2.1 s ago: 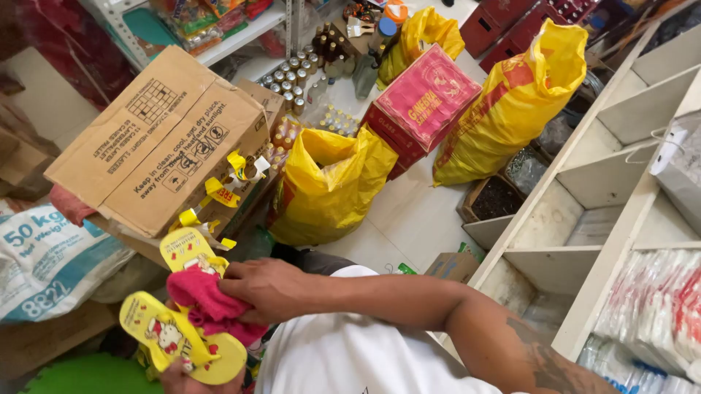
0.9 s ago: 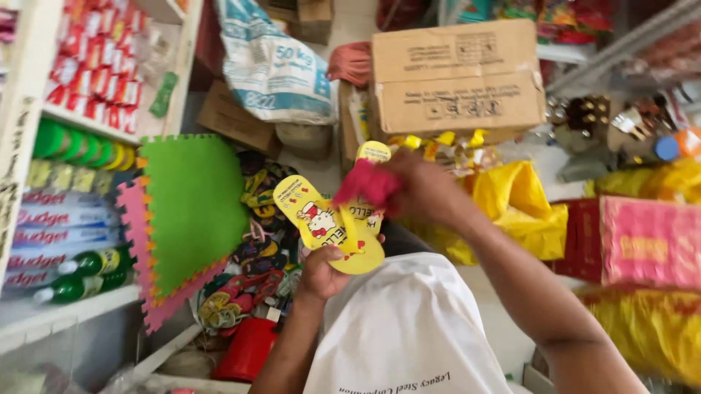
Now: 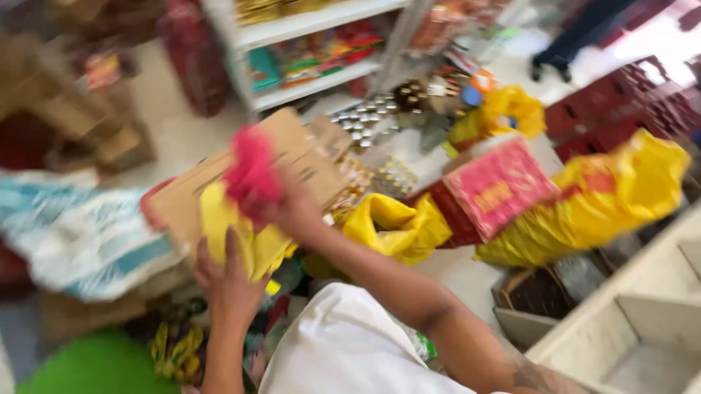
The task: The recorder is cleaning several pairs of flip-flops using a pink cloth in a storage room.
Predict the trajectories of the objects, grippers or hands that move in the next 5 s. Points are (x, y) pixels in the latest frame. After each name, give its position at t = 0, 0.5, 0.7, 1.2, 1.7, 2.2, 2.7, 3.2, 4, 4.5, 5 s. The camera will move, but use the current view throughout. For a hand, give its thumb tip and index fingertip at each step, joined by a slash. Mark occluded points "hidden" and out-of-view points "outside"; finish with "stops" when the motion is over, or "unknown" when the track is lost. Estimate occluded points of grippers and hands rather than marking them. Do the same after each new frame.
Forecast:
pink cloth: (252, 173) (261, 225) (254, 238) (270, 247) (295, 256) (269, 267) (199, 241) (147, 326) outside outside outside
pair of yellow Hello Kitty flip-flops: (241, 232) (236, 235) (238, 233) (267, 220) (290, 224) (232, 252) (202, 297) (222, 339) outside outside outside
left hand: (269, 270)/(233, 231) (273, 275)/(229, 240) (272, 286)/(232, 248) (263, 279)/(250, 250) (282, 276)/(273, 242) (243, 290)/(256, 274) (213, 331)/(197, 313) (234, 382)/(229, 369) outside outside outside
right hand: (253, 210)/(247, 187) (268, 258)/(263, 220) (269, 264)/(254, 232) (282, 271)/(255, 244) (298, 275)/(279, 255) (278, 279)/(260, 271) (254, 240)/(236, 229) (207, 291)/(200, 284) outside outside outside

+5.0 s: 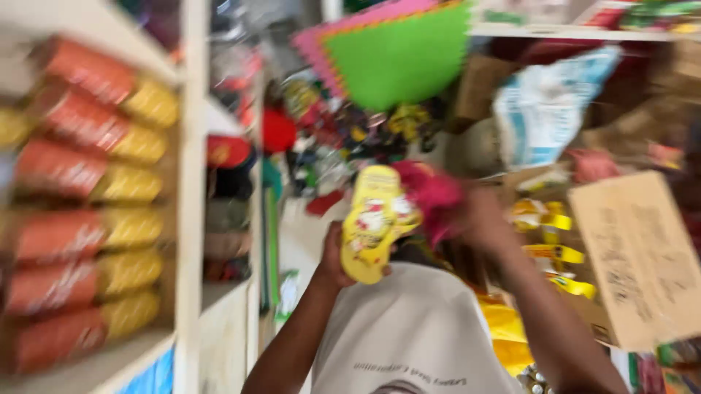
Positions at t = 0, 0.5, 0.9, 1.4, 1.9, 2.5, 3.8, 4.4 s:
pink cloth: (432, 199) (585, 217) (610, 264) (610, 264) (610, 264) hidden hidden hidden
pair of yellow Hello Kitty flip-flops: (372, 222) (340, 220) (386, 223) (376, 234) (369, 230) (388, 224) (217, 260) (194, 256)
left hand: (338, 219)/(383, 221) (305, 226)/(352, 204) (339, 227)/(390, 219) (320, 244)/(349, 233) (347, 219)/(359, 208) (370, 212)/(369, 198) (234, 257)/(209, 285) (218, 245)/(184, 263)
right hand: (436, 221)/(437, 197) (585, 216)/(636, 223) (431, 241)/(412, 201) (408, 196)/(398, 173) (376, 166)/(360, 182) (365, 189)/(364, 161) (428, 192)/(424, 193) (423, 208)/(422, 209)

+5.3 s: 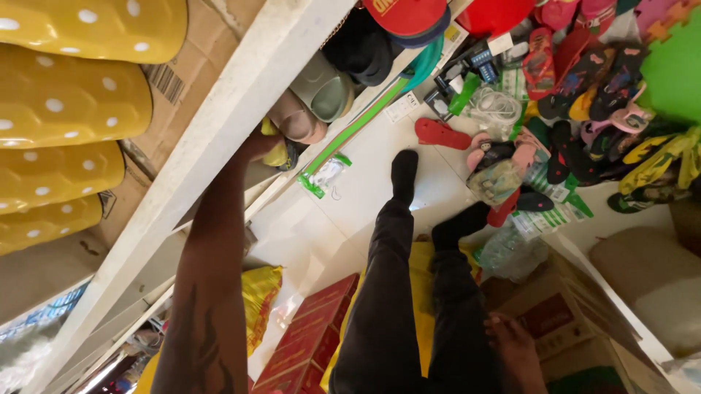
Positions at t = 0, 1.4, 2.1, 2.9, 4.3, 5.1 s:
pair of yellow Hello Kitty flip-flops: (274, 148) (270, 145) (244, 140) (258, 141) (250, 117) (184, 156)
left hand: (284, 137)/(273, 122) (302, 158)/(252, 115) (304, 147)/(281, 89) (268, 168)/(245, 129) (276, 139)/(249, 110) (362, 305)/(342, 263)
right hand: (497, 321)/(491, 316) (500, 334)/(496, 332) (487, 331)/(484, 333) (486, 327)/(485, 326) (486, 325)/(482, 325) (454, 333)/(452, 330)

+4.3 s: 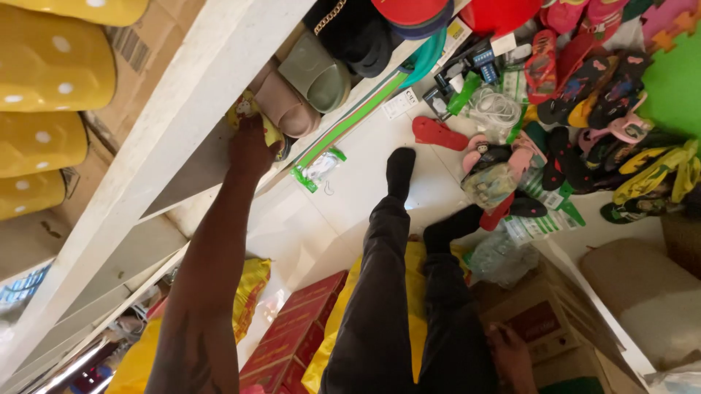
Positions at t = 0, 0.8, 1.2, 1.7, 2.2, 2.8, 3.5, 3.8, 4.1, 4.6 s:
pair of yellow Hello Kitty flip-flops: (254, 120) (188, 160) (188, 160) (188, 160) (188, 160) (188, 160) hidden hidden hidden hidden
black Ben 10 flip-flop with red straps: hidden (525, 174) (525, 174) (525, 174) (504, 196) (617, 324) outside outside outside outside
black Ben 10 flip-flop with red straps: hidden hidden hidden hidden (509, 198) (632, 342) outside outside stops
left hand: (280, 143)/(253, 115) (368, 310)/(347, 267) (403, 300)/(388, 262) unknown
right hand: (493, 330)/(489, 330) (461, 338)/(459, 334) (453, 296)/(453, 298) (488, 202)/(528, 189) (482, 214)/(484, 209) (535, 345)/(524, 322) outside outside outside outside

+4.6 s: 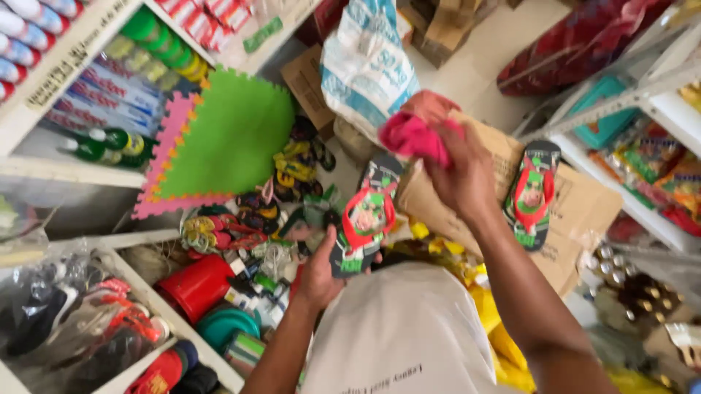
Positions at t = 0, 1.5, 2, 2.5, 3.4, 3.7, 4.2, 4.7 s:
pink cloth: (416, 138) (402, 164) (381, 186) (396, 154) (382, 173) (370, 191) (371, 149) (343, 228)
black Ben 10 flip-flop with red straps: (368, 217) (348, 193) (363, 225) (364, 222) (345, 218) (346, 217) (342, 214) (305, 182)
left hand: (328, 222)/(366, 226) (323, 209)/(339, 194) (376, 254)/(342, 201) (360, 275)/(358, 220) (316, 222)/(349, 214) (327, 225)/(344, 207) (310, 209)/(359, 207) (293, 194)/(322, 188)
right hand: (421, 152)/(424, 126) (398, 180)/(399, 161) (390, 214)/(380, 192) (405, 164)/(402, 153) (380, 192)/(392, 180) (387, 216)/(365, 189) (372, 177)/(370, 149) (332, 265)/(331, 252)

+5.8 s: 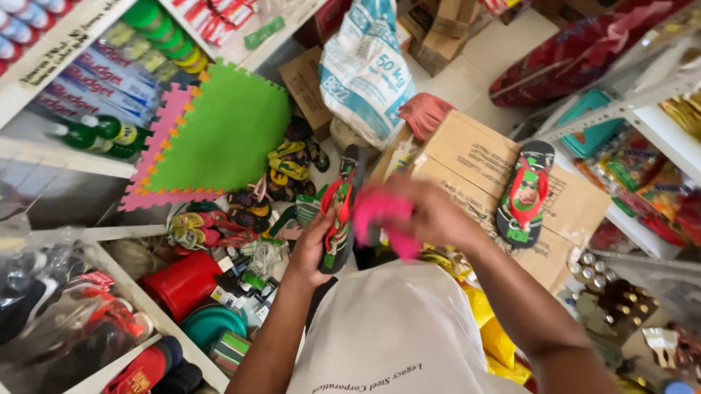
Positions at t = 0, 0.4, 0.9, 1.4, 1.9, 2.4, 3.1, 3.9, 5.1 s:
pink cloth: (386, 219) (499, 237) (496, 223) (411, 210) (375, 213) (389, 201) (385, 233) (376, 256) (339, 243)
black Ben 10 flip-flop with red straps: (340, 210) (421, 169) (433, 157) stops
black Ben 10 flip-flop with red straps: (525, 194) (525, 194) (560, 149) (344, 194) (302, 190) (253, 190) (292, 212) (304, 227) (323, 214)
left hand: (330, 211)/(337, 208) (422, 178)/(412, 163) (393, 169)/(386, 150) (328, 203)/(358, 192) (293, 215)/(318, 188) (235, 203)/(267, 182) (277, 234)/(317, 208) (294, 251)/(333, 219) (306, 209)/(337, 202)
right hand: (379, 223)/(371, 203) (490, 231)/(488, 206) (498, 228)/(500, 205) (415, 210)/(413, 188) (389, 228)/(380, 185) (400, 208)/(401, 198) (401, 207)/(385, 208) (381, 244)/(369, 251) (359, 260)/(332, 234)

